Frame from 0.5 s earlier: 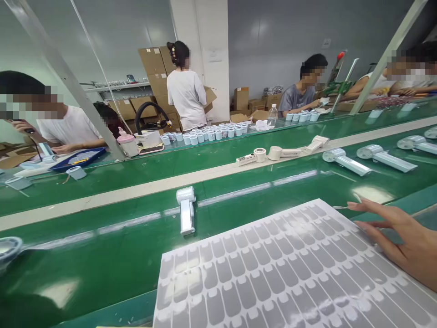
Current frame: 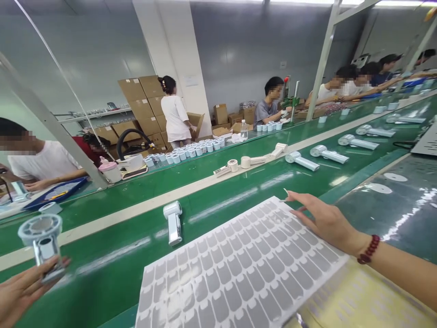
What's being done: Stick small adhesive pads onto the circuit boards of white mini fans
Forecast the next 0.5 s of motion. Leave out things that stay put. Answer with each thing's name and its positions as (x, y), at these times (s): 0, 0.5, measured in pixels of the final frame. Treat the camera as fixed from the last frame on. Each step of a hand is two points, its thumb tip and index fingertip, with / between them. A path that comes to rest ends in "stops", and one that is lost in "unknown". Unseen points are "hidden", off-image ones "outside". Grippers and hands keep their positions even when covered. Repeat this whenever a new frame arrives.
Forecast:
small white adhesive pad: (286, 191) (296, 196)
right hand: (296, 208)/(286, 193) (303, 226)/(296, 199)

